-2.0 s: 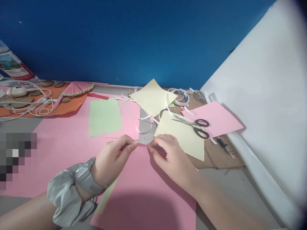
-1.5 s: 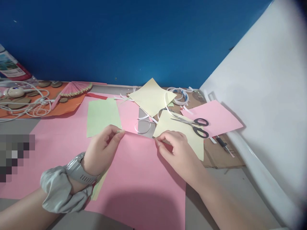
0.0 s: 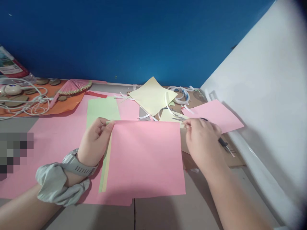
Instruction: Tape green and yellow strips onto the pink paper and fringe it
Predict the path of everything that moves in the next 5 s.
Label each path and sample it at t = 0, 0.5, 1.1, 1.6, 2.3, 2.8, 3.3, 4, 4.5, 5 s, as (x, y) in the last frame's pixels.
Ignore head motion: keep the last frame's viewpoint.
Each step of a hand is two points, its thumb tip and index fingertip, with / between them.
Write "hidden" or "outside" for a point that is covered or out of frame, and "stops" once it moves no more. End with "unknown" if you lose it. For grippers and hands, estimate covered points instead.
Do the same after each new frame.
pink paper sheet with green and yellow strips: (143, 158) (151, 178) (158, 175) (152, 178) (141, 164) (141, 172) (142, 175) (142, 174) (143, 189) (145, 200)
left hand: (114, 124)/(111, 131) (125, 135)/(128, 137) (123, 135)/(127, 137) (122, 132)/(118, 140) (121, 130)/(114, 138) (113, 144)/(125, 145) (127, 140)/(121, 141) (124, 132)/(121, 140) (136, 150)/(126, 159) (143, 163)/(136, 175)
right hand: (191, 126)/(184, 127) (165, 136)/(161, 141) (176, 135)/(165, 136) (167, 136)/(162, 140) (183, 132)/(179, 136) (158, 143)/(153, 137) (160, 143)/(164, 143) (168, 132)/(168, 132) (153, 154)/(166, 159) (144, 153)/(153, 162)

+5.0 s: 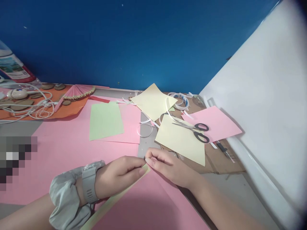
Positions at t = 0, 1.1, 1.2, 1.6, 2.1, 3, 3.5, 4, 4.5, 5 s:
pink paper sheet with green and yellow strips: (148, 206) (148, 206) (148, 206) (148, 204) (148, 204) (147, 202) (144, 172) stops
left hand: (146, 168)/(139, 180) (147, 166)/(134, 174) (147, 165)/(134, 174) (145, 164)/(136, 174) (146, 165)/(129, 171) (145, 161)/(132, 167) (94, 116)/(124, 136) (121, 131)/(112, 142) stops
right hand: (147, 158)/(155, 167) (149, 153)/(156, 164) (150, 153)/(156, 164) (151, 154)/(155, 164) (151, 152)/(159, 164) (154, 151)/(161, 162) (184, 127)/(183, 137) (182, 128)/(183, 140) stops

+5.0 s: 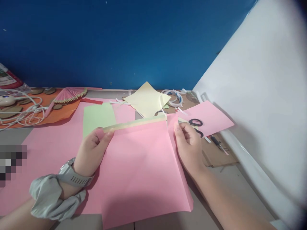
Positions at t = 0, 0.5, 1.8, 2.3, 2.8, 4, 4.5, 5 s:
pink paper sheet with green and yellow strips: (140, 170) (139, 159) (136, 151) (134, 137) (132, 138) (134, 126) (132, 133) (132, 134)
narrow pink paper strip: (180, 161) (177, 146) (174, 140) (175, 123) stops
right hand: (176, 125)/(178, 137) (171, 126)/(174, 137) (171, 125)/(172, 135) (176, 123)/(177, 133) (176, 125)/(177, 136) (175, 124)/(174, 135) (175, 125)/(175, 131) (173, 125)/(175, 134)

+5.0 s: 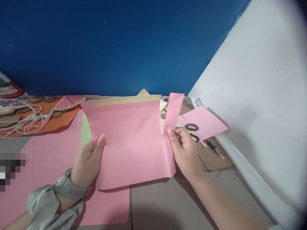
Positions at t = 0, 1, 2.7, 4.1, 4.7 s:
pink paper sheet with green and yellow strips: (130, 141) (127, 138) (116, 128) (139, 172) (138, 180)
narrow pink paper strip: (170, 130) (167, 130) (161, 131) (152, 126) (152, 126)
left hand: (106, 137)/(102, 152) (105, 136)/(104, 150) (94, 131)/(85, 149) (108, 138)/(108, 148) (112, 138)/(111, 149)
right hand: (169, 131)/(172, 139) (172, 131)/(170, 141) (161, 136)/(168, 146) (156, 140)/(151, 140) (155, 144)/(146, 144)

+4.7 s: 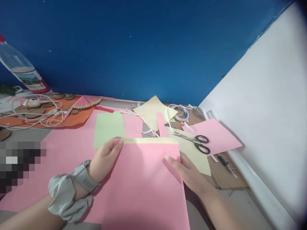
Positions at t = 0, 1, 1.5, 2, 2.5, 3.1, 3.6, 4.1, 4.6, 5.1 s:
pink paper sheet with green and yellow strips: (146, 185) (147, 189) (140, 200) (144, 206) (144, 207) (143, 207) (144, 201) (142, 213) (158, 220) (149, 211)
left hand: (124, 140)/(122, 150) (125, 142)/(120, 154) (133, 153)/(129, 167) (141, 166)/(145, 176) (142, 163)/(136, 177) (140, 162)/(138, 171) (140, 166)/(134, 170) (134, 159)/(134, 183) (157, 171)/(147, 181) (151, 171)/(152, 183)
right hand: (167, 151)/(156, 150) (188, 138)/(181, 148) (156, 165)/(157, 174) (154, 164)/(165, 175) (153, 166)/(164, 176) (150, 167)/(158, 178) (161, 154)/(165, 165) (155, 163)/(157, 168) (160, 159)/(160, 168) (161, 159)/(170, 168)

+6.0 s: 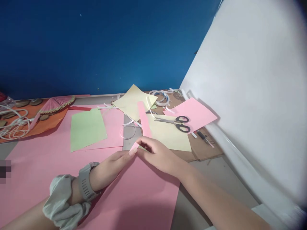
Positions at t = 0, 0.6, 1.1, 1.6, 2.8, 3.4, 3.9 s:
pink paper sheet with green and yellow strips: (134, 197) (136, 192) (139, 195) (141, 197) stops
left hand: (139, 149)/(148, 165) (133, 147)/(135, 161) (134, 149)/(131, 164) (132, 151)/(131, 162) (134, 152)/(132, 163) (134, 152)/(129, 162) (135, 154)/(131, 163)
right hand: (136, 147)/(137, 153) (137, 145)/(144, 153) (138, 145)/(146, 156) (135, 154)/(143, 162) (139, 154)/(145, 162) (139, 153)/(145, 162) (137, 152)/(145, 162)

